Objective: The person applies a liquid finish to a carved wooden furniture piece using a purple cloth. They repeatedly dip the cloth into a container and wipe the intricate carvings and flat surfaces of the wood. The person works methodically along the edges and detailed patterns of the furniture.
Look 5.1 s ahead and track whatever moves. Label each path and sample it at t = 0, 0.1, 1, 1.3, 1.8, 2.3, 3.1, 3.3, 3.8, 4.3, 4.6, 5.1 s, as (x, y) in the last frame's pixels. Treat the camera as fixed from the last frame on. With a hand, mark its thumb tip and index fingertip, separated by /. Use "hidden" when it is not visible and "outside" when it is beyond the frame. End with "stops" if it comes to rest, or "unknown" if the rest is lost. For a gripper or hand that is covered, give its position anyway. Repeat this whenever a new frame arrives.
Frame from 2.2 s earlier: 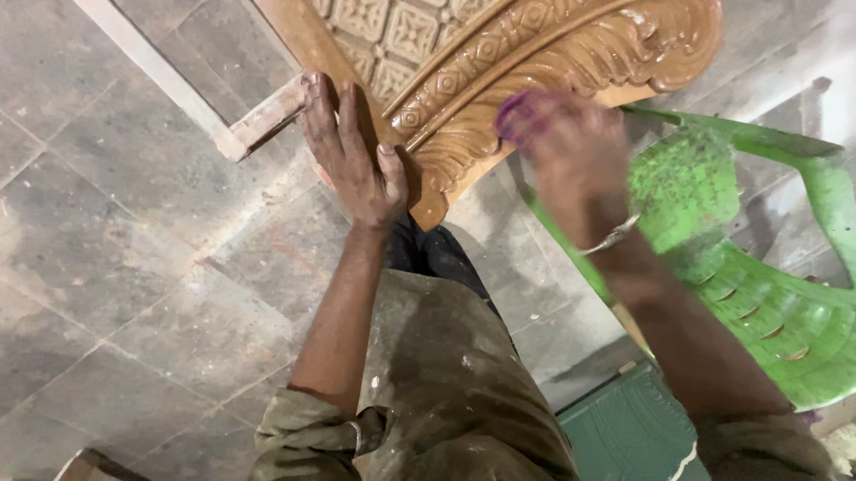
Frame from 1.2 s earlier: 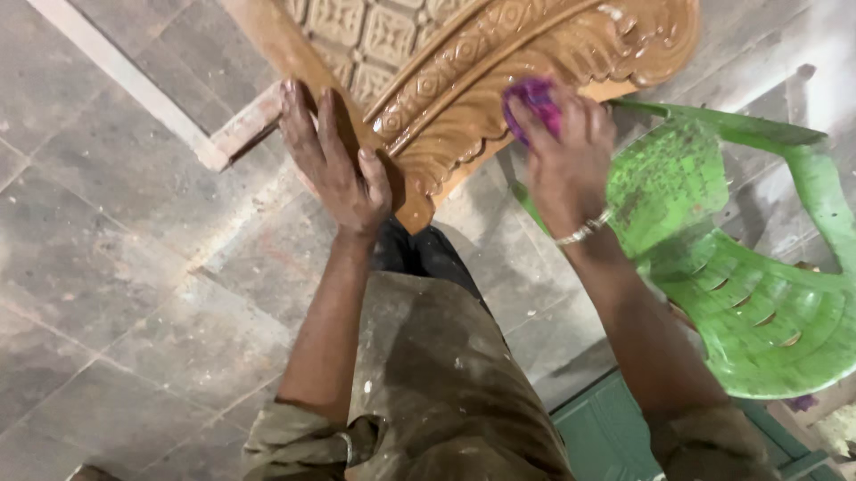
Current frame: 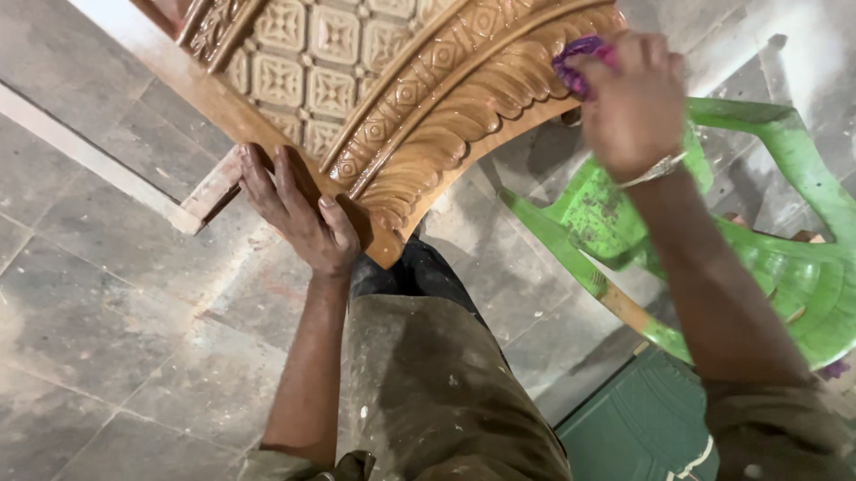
wadded dark purple cloth: (583, 64) (631, 29) (368, 122) outside outside outside outside outside outside (474, 42) (468, 62) (496, 19)
left hand: (320, 190)/(274, 145) (321, 190)/(274, 144) (302, 194)/(248, 153) (261, 171)/(187, 133) (270, 137)/(226, 69) (275, 108)/(230, 44) (320, 67)/outside (341, 67)/(280, 0) (350, 49)/outside (348, 47)/outside stops
right hand: (593, 87)/(583, 66) (624, 68)/(614, 30) (381, 167)/(367, 126) outside outside outside outside outside outside (478, 45)/(462, 26) (474, 54)/(463, 46) (465, 44)/(469, 38)

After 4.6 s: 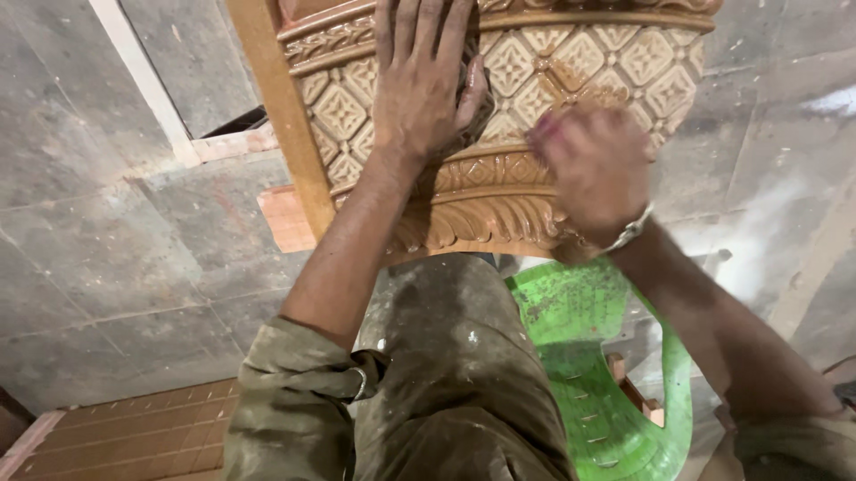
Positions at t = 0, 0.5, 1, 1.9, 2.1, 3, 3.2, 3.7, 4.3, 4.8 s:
wadded dark purple cloth: (550, 135) (595, 123) (581, 135) (689, 90) (687, 80) (705, 72) (668, 90) outside outside outside
left hand: (476, 59)/outside (476, 62)/outside (496, 81)/(482, 4) (501, 75)/(472, 53) (559, 64)/(551, 60) (605, 126)/(597, 136) (646, 169)/(623, 137) (610, 108)/(597, 81) (610, 109)/(591, 84) (614, 118)/(591, 87)
right hand: (559, 132)/(555, 121) (560, 123)/(566, 120) (584, 152)/(591, 123) (691, 72)/(667, 49) (702, 58)/(672, 45) (717, 72)/(683, 43) (665, 100)/(642, 57) outside outside outside

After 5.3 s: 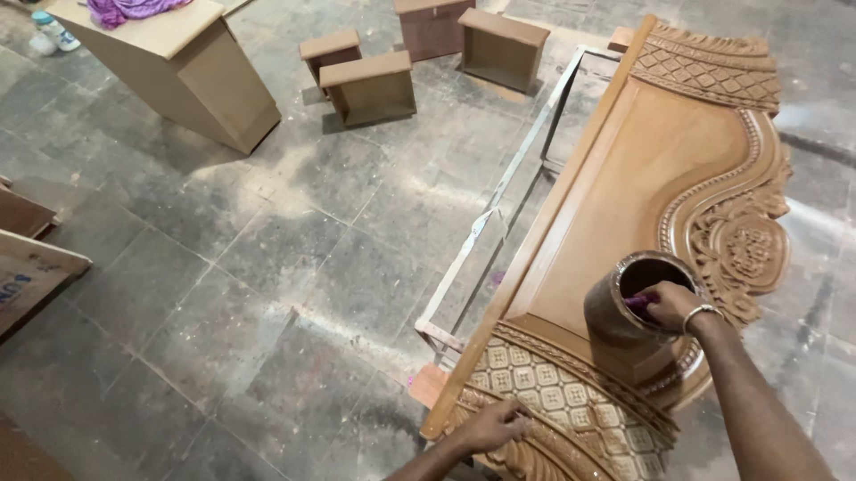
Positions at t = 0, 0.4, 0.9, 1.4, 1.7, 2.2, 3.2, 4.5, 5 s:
wadded dark purple cloth: (641, 303) (652, 303) (696, 317) (693, 338) (693, 341) (666, 371) (666, 407) (652, 400) (662, 393)
left hand: (529, 423)/(529, 417) (524, 433)/(524, 427) (511, 422)/(510, 412) (526, 434)/(526, 420) (509, 460)/(510, 445) (554, 424)/(548, 416) (554, 376)/(558, 380) (559, 392)/(557, 387) (560, 391)/(560, 396)
right hand: (651, 306)/(636, 300) (667, 311)/(657, 303) (701, 304)/(706, 298) (710, 328)/(707, 314) (710, 332)/(712, 324) (710, 369)/(682, 350) (707, 408)/(672, 376) (681, 391)/(652, 369) (696, 379)/(669, 359)

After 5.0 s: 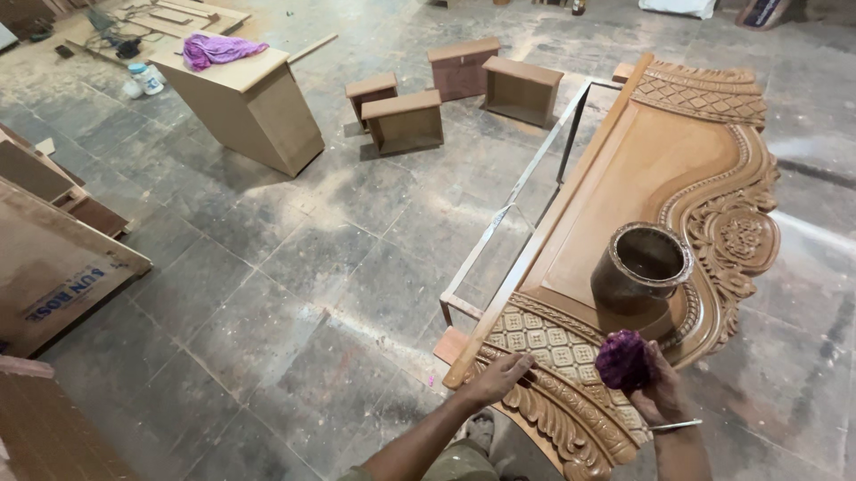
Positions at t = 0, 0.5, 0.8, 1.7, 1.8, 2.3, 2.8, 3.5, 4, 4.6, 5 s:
wadded dark purple cloth: (623, 361) (665, 319) (651, 298) (654, 307) (651, 305) (677, 291) (657, 292) (662, 290) (662, 283) (666, 297) (669, 306)
left hand: (530, 356)/(534, 369) (535, 358)/(540, 371) (535, 353)/(540, 366) (538, 344)/(538, 358) (538, 344)/(539, 358) (549, 303)/(548, 278) (542, 302)/(553, 282) (566, 353)/(566, 354) (567, 343)/(566, 345) (558, 336)/(556, 335) (565, 337)/(562, 339)
right hand: (649, 345)/(629, 332) (671, 306)/(660, 297) (651, 301)/(652, 296) (640, 296)/(633, 289) (639, 290)/(632, 288) (657, 284)/(670, 280) (634, 288)/(634, 288) (648, 287)/(655, 284) (653, 284)/(654, 276) (651, 298)/(658, 299) (650, 290)/(647, 287)

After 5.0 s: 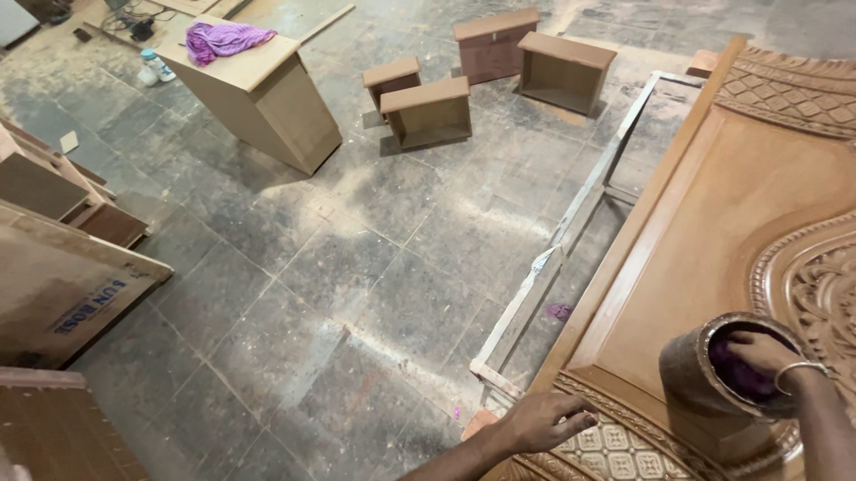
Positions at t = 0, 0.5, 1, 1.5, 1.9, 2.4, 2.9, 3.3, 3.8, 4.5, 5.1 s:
wadded dark purple cloth: (738, 363) (763, 365) (758, 341) (767, 359) (774, 374) (784, 394) (737, 414) (700, 465) outside (677, 480) (678, 471)
left hand: (592, 421)/(590, 415) (599, 429)/(597, 419) (595, 434)/(592, 425) (596, 438)/(592, 430) (600, 444)/(593, 430) (594, 446)/(588, 433) (578, 425)/(598, 427) (493, 381)/(553, 376) (516, 412)/(618, 417) (527, 373)/(591, 399) (530, 389)/(575, 418)
right hand: (715, 341)/(712, 332) (733, 347)/(735, 335) (735, 343)/(736, 336) (721, 365)/(719, 361) (710, 360)/(705, 350) (787, 359)/(792, 351) (770, 417)/(760, 379) (737, 465)/(705, 430) outside/(699, 446) (719, 463)/(682, 442) (722, 460)/(679, 423)

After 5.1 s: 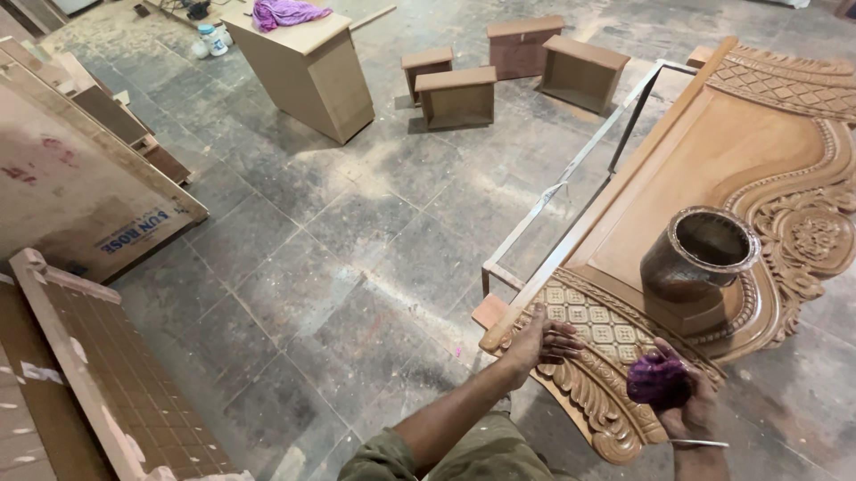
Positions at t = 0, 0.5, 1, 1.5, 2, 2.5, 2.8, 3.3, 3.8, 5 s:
wadded dark purple cloth: (657, 379) (654, 369) (649, 371) (637, 364) (642, 366) (639, 366) (652, 374) (648, 370) (652, 362) (635, 365)
left hand: (536, 305)/(572, 333) (516, 290)/(563, 313) (476, 264)/(508, 266) (539, 301)/(568, 325) (538, 297)/(571, 312) (584, 325)/(564, 349) (581, 355)/(569, 360) (574, 345)/(571, 349) (571, 330)/(584, 330) (535, 286)/(571, 311)
right hand: (690, 362)/(657, 342) (687, 356)/(654, 339) (676, 352)/(652, 342) (661, 348)/(641, 337) (664, 348)/(644, 334) (662, 352)/(641, 340) (677, 357)/(655, 346) (671, 354)/(655, 345) (675, 349)/(658, 337) (655, 346)/(640, 337)

